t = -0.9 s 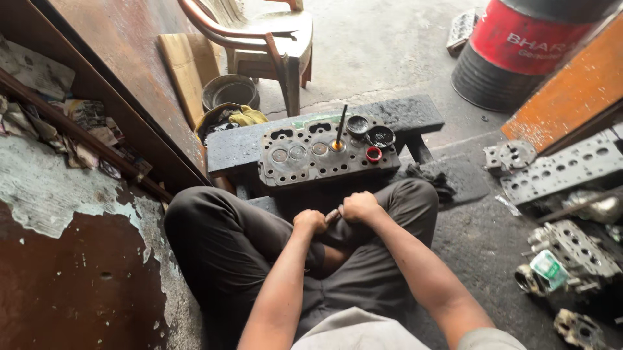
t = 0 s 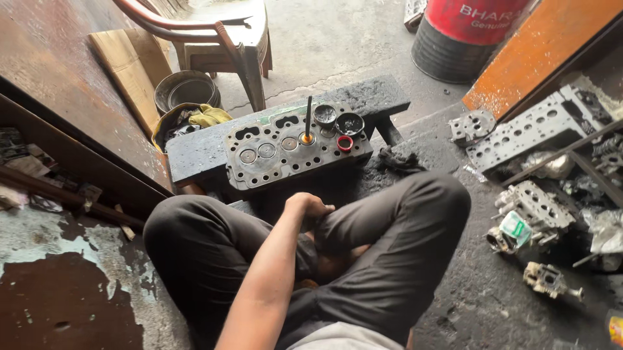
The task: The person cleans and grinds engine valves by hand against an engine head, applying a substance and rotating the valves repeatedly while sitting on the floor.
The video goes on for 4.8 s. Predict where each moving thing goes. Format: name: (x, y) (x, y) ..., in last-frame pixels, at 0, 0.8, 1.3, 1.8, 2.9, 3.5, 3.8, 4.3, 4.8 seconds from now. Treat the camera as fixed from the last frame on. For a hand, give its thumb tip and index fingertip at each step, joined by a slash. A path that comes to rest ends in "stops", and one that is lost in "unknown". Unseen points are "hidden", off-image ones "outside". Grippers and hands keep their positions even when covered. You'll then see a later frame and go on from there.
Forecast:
valve lapping stick with orange suction cup and attached valve: (309, 119) (309, 119) (309, 119) (309, 119) (308, 120) (306, 122) (305, 131) stops
left hand: (334, 208)/(320, 216) (338, 212)/(329, 216) (328, 213)/(328, 215) (328, 208)/(326, 212) (327, 232)/(317, 232) (320, 216)/(312, 221) (322, 220)/(313, 223) (309, 216)/(296, 204) (288, 217)/(286, 220)
right hand: (424, 249)/(421, 254) (371, 179)/(369, 189) (462, 220)/(450, 227) (380, 101)/(370, 114) (311, 103)/(299, 94) (301, 96)/(298, 97) (296, 111)/(302, 108) (302, 115)/(301, 109) (302, 114)/(302, 109)

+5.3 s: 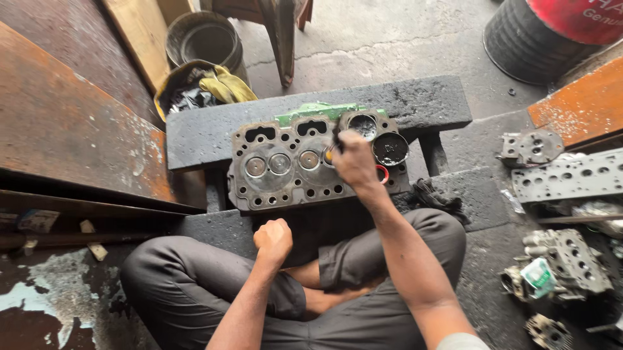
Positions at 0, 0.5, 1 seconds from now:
valve lapping stick with orange suction cup and attached valve: (335, 146) (352, 129) (418, 142)
left hand: (282, 232)/(282, 234) (284, 236)/(283, 236) (294, 242)/(294, 234)
right hand: (329, 139)/(339, 138) (345, 127)/(348, 125) (428, 124)/(411, 140)

